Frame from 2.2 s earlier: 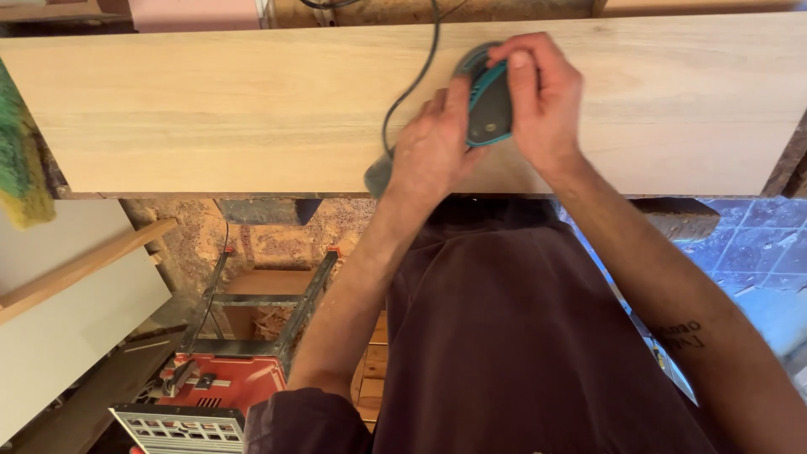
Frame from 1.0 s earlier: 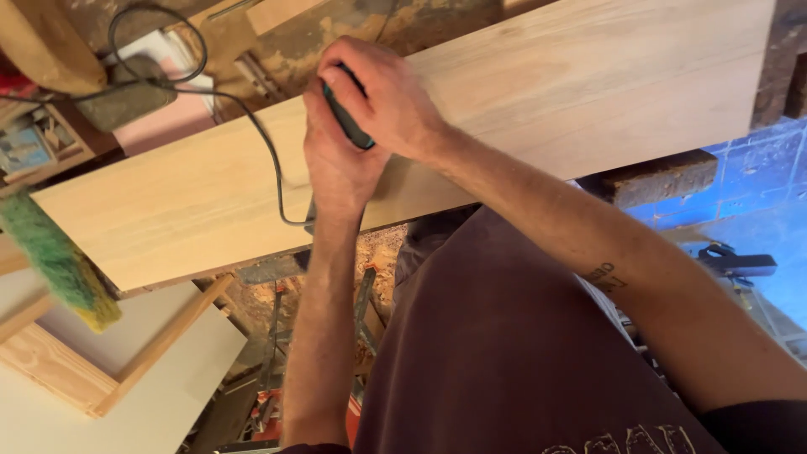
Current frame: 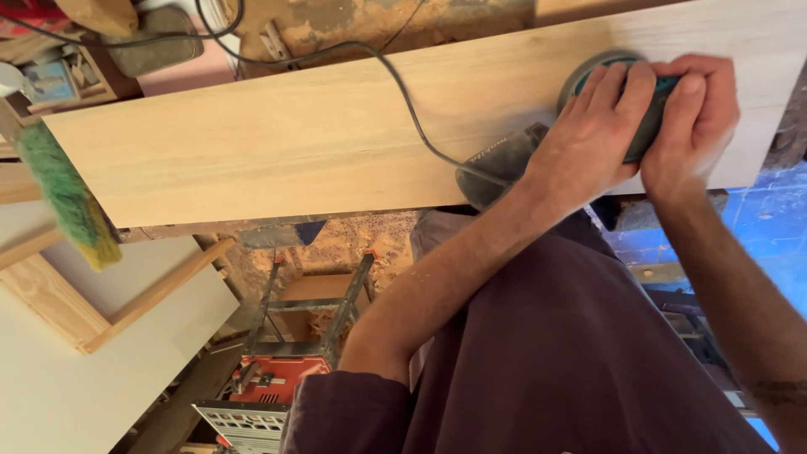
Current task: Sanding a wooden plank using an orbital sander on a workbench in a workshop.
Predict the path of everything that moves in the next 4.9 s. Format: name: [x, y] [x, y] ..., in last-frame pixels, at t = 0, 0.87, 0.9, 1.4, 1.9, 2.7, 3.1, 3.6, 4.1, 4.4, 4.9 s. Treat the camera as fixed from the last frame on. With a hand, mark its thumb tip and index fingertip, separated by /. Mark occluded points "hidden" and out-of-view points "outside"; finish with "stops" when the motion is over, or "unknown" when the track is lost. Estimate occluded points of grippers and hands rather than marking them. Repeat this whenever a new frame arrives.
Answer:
teal and black orbital sander: [612, 111] [293, 199] [290, 201] [371, 188] [594, 127] outside [678, 94] [436, 137] [275, 167] [205, 185] [171, 213]
left hand: [624, 156]/[626, 63] [331, 223]/[285, 168] [328, 224]/[282, 169] [392, 216]/[351, 153] [581, 169]/[583, 85] [805, 163]/outside [679, 133]/[718, 53] [473, 166]/[452, 108] [323, 176]/[281, 131] [249, 187]/[200, 149] [212, 227]/[170, 193]
right hand: [693, 75]/[663, 72] [275, 193]/[267, 177] [271, 195]/[264, 179] [352, 190]/[350, 164] [609, 116]/[606, 83] outside [790, 68]/[758, 50] [450, 122]/[449, 103] [249, 154]/[258, 139] [178, 169]/[182, 156] [162, 213]/[153, 195]

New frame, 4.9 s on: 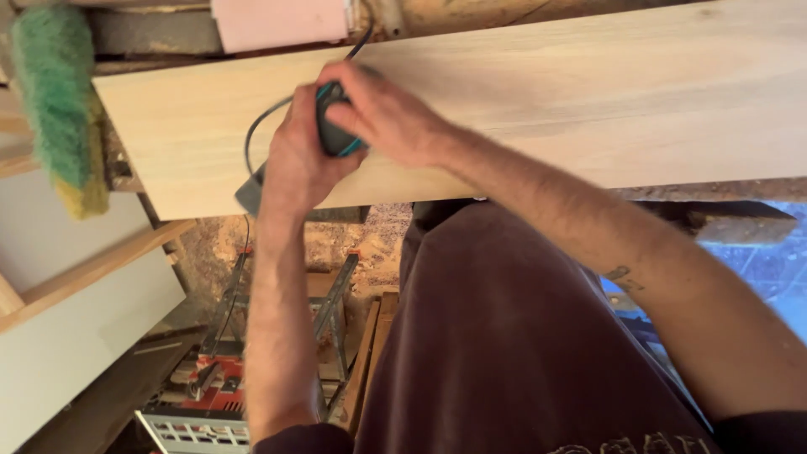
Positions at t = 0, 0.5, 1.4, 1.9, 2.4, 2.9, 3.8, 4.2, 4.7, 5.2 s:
teal and black orbital sander: [332, 120] [491, 135] outside outside [563, 165] [299, 158] [432, 175] [351, 180] [295, 162] [403, 182]
left hand: [366, 151]/[332, 94] [498, 177]/[473, 105] outside outside [616, 174]/[603, 126] [331, 159]/[263, 125] [468, 183]/[418, 139] [378, 178]/[315, 151] [329, 162]/[260, 132] [425, 175]/[406, 149]
right hand: [332, 114]/[322, 89] [499, 136]/[490, 91] outside outside [616, 165]/[608, 107] [514, 71]/[523, 24] [540, 70]/[542, 36] [542, 72]/[548, 37] [527, 73]/[532, 42] [483, 58]/[494, 50]

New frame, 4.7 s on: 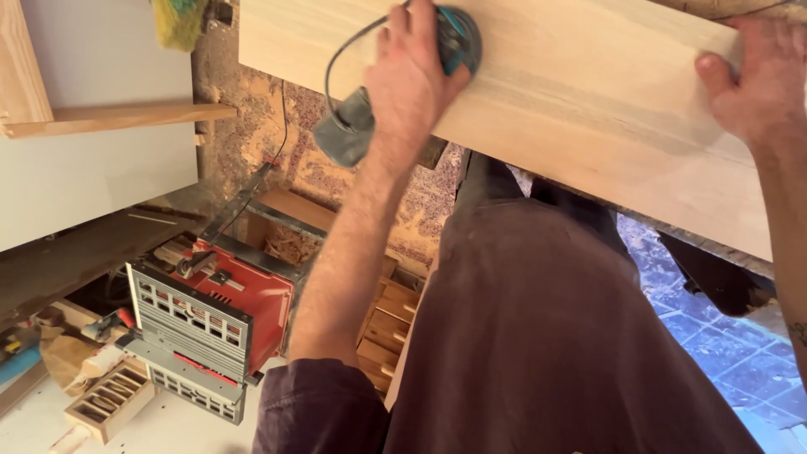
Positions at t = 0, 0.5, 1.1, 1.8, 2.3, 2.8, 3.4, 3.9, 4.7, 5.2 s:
teal and black orbital sander: [435, 48] [549, 110] outside outside [293, 88] [541, 208] [624, 196] [695, 100] [608, 108] [489, 74]
long pale wooden plank: [549, 88] [549, 88] [580, 87] [593, 36] [574, 161] [582, 128] [525, 154] stops
left hand: [465, 65]/outside [576, 112]/[582, 70] [478, 17]/outside outside [295, 126]/[231, 86] [542, 220]/[528, 175] [608, 221]/[646, 163] [661, 148]/[721, 68] [577, 164]/[626, 87] [477, 132]/[481, 56]
right hand: [706, 59]/[728, 27] [668, 24]/[676, 23] [653, 23]/[668, 7] outside [649, 284]/[651, 262] [648, 261]/[672, 211] [639, 225]/[682, 180] [740, 96]/[751, 54] [616, 116]/[638, 70] [472, 77]/[490, 29]

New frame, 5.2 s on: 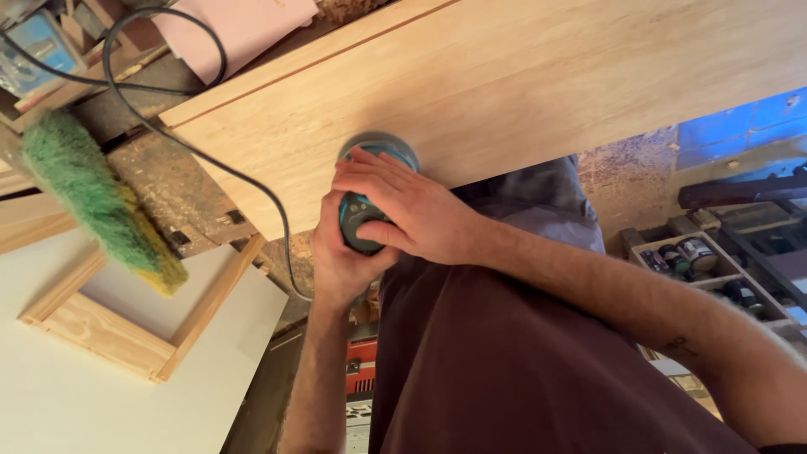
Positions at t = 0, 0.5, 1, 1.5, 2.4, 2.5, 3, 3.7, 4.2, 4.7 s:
teal and black orbital sander: [372, 199] [581, 111] [773, 90] [525, 181] [203, 284] [176, 285] [172, 285] [166, 285] [125, 259] [127, 225]
left hand: [409, 237]/[355, 180] [578, 163]/[592, 67] [762, 148]/[800, 57] [546, 232]/[552, 165] [229, 311]/[187, 257] [204, 310]/[158, 261] unknown
right hand: [356, 235]/[335, 180] [617, 130]/[585, 62] outside [548, 211]/[543, 152] [201, 303]/[179, 269] [177, 303]/[151, 270] unknown

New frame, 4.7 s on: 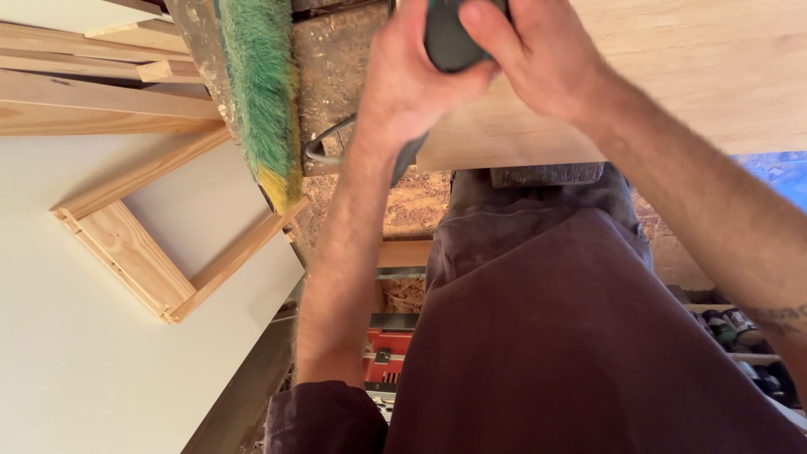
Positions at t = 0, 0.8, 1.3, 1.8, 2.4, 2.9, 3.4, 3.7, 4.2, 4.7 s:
teal and black orbital sander: [454, 35] [458, 150] [509, 49] [622, 44] [551, 137] [451, 133] [618, 6] outside [656, 39] [461, 2]
left hand: [493, 67]/[464, 0] [490, 199]/[450, 104] [538, 89]/[519, 10] [656, 91]/[643, 8] [568, 188]/[560, 97] [481, 176]/[429, 98] [629, 73]/outside [759, 72]/outside [689, 111]/[665, 14] [511, 41]/outside
right hand: [470, 8]/[460, 0] [452, 176]/[445, 115] [523, 58]/[499, 5] unknown

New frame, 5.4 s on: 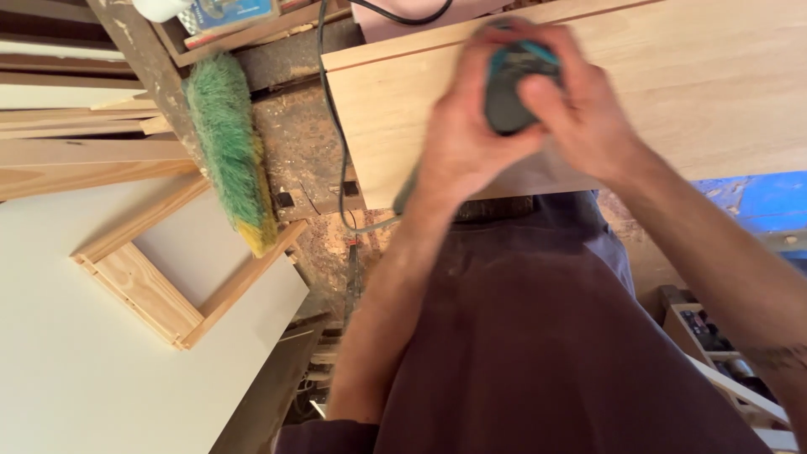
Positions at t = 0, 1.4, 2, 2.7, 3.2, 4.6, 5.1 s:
teal and black orbital sander: [514, 82] [348, 168] [338, 164] [500, 98] [399, 130] [715, 70] [762, 137]
long pale wooden plank: [586, 98] [596, 80] [600, 103] stops
left hand: [543, 129]/[515, 44] [380, 201]/[322, 142] [371, 195]/[312, 144] [530, 140]/[483, 63] [441, 159]/[387, 94] [723, 120]/[702, 17] [764, 177]/[762, 97]
right hand: [528, 84]/[514, 33] [458, 68]/[459, 29] [420, 109]/[417, 68] [479, 107]/[490, 61] [365, 144]/[373, 102] [717, 69]/[723, 22] [806, 153]/outside

